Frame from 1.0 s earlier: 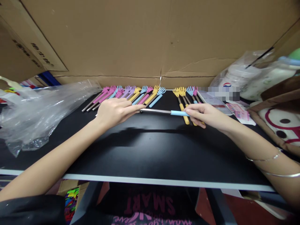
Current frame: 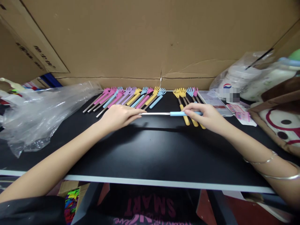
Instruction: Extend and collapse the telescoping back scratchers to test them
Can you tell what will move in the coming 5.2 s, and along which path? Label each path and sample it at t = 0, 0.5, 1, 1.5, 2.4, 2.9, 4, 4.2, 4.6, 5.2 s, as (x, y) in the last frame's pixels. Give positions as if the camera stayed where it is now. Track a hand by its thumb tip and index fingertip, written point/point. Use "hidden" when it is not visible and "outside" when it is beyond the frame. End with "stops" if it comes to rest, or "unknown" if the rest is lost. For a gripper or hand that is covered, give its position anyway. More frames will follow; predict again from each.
light blue telescoping back scratcher: (165, 114) (165, 114) (165, 115) (164, 115) (163, 115) (163, 116) (162, 120) (162, 120) (161, 118) (160, 122)
left hand: (141, 116)/(143, 112) (141, 114)/(144, 110) (141, 115)/(144, 111) (143, 117)/(144, 113) (143, 118)/(146, 113) (142, 115)/(146, 110) (147, 124)/(149, 123) (147, 124)/(149, 121) (144, 119)/(147, 114) (137, 114)/(152, 113)
right hand: (184, 112)/(183, 115) (182, 113)/(185, 119) (182, 115)/(182, 118) (181, 115)/(181, 117) (182, 115)/(181, 116) (180, 116)/(179, 122) (180, 122)/(181, 118) (180, 121)/(181, 119) (177, 121)/(176, 122) (178, 125)/(178, 134)

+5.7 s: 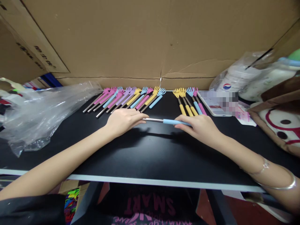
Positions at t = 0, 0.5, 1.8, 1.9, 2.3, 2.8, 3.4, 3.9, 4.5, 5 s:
light blue telescoping back scratcher: (159, 121) (160, 122) (161, 117) (161, 116) (156, 112) (160, 113) (163, 118) (162, 120) (162, 118) (162, 117)
left hand: (146, 121)/(146, 118) (150, 124)/(150, 125) (145, 117)/(143, 115) (145, 117)/(140, 116) (139, 113)/(136, 110) (142, 114)/(138, 112) (146, 121)/(147, 119) (147, 125)/(149, 127) (148, 124)/(149, 124) (145, 118)/(147, 115)
right hand: (175, 125)/(176, 124) (176, 123)/(177, 119) (179, 119)/(181, 117) (180, 117)/(182, 115) (183, 114)/(184, 113) (184, 110)/(187, 116) (183, 112)/(189, 120) (182, 115)/(187, 120) (181, 116)/(187, 118) (182, 116)/(185, 120)

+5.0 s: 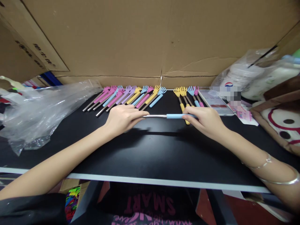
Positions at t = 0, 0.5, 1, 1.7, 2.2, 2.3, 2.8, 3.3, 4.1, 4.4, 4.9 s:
light blue telescoping back scratcher: (162, 116) (162, 118) (162, 120) (162, 122) (163, 124) (163, 124) (163, 121) (163, 115) (163, 117) (165, 115) (167, 113)
left hand: (145, 117)/(147, 114) (143, 113)/(147, 113) (148, 122)/(148, 118) (148, 125)/(150, 123) (149, 127)/(150, 126) (149, 127)/(150, 126) (146, 122)/(149, 119) (147, 116)/(149, 114) (146, 115)/(152, 111) (146, 115)/(152, 110) (144, 116)/(142, 113)
right hand: (182, 115)/(186, 119) (178, 117)/(186, 126) (178, 119)/(184, 124) (179, 120)/(184, 123) (178, 125)/(181, 125) (178, 125)/(180, 125) (179, 123)/(179, 121) (179, 115)/(178, 113) (178, 119)/(176, 118) (180, 117)/(179, 115) (183, 115)/(184, 112)

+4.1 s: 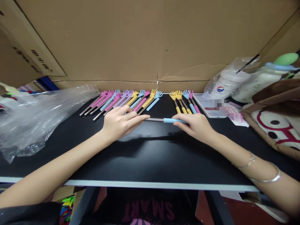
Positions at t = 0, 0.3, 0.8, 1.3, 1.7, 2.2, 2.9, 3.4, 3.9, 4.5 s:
light blue telescoping back scratcher: (159, 120) (161, 118) (163, 117) (162, 120) (162, 121) (162, 121) (163, 121) (163, 121) (163, 117) (162, 114)
left hand: (142, 119)/(148, 115) (142, 119)/(148, 114) (141, 119)/(139, 116) (140, 121)/(139, 119) (141, 120)/(139, 118) (141, 120)/(140, 118) (144, 127)/(143, 125) (143, 126)/(143, 123) (143, 121)/(142, 118) (141, 111)/(140, 113)
right hand: (174, 122)/(172, 121) (176, 120)/(175, 118) (178, 118)/(179, 115) (176, 121)/(175, 119) (175, 122)/(177, 126) (174, 122)/(175, 123) (176, 121)/(178, 121) (175, 121)/(177, 120) (178, 117)/(180, 114) (181, 114)/(178, 110)

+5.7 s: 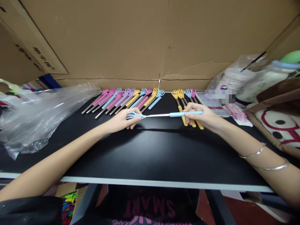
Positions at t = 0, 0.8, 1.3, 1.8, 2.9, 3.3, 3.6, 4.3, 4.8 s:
left hand: (144, 118)/(139, 120) (140, 114)/(140, 113) (142, 116)/(141, 118) (147, 121)/(141, 125) (142, 117)/(143, 118) (143, 118)/(144, 117) (144, 119)/(143, 118) (146, 120)/(142, 119) (143, 119)/(138, 120)
right hand: (184, 114)/(185, 113) (184, 112)/(188, 115) (183, 115)/(185, 115) (181, 120)/(184, 118) (179, 118)/(182, 122) (179, 118)/(184, 126) (178, 118)/(183, 125) (180, 122)/(181, 118) (178, 122)/(178, 119)

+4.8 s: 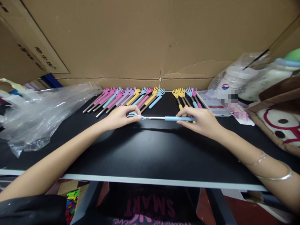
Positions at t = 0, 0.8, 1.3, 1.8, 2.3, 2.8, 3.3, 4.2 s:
light blue telescoping back scratcher: (162, 118) (160, 125) (161, 125) (161, 126) (160, 126) (159, 126) stops
right hand: (178, 121)/(179, 118) (175, 126)/(175, 125) (177, 127)/(174, 125) (177, 127)/(175, 125) (177, 128)/(175, 124) (178, 127)/(175, 124) (178, 125)/(174, 124) (177, 124)/(174, 123)

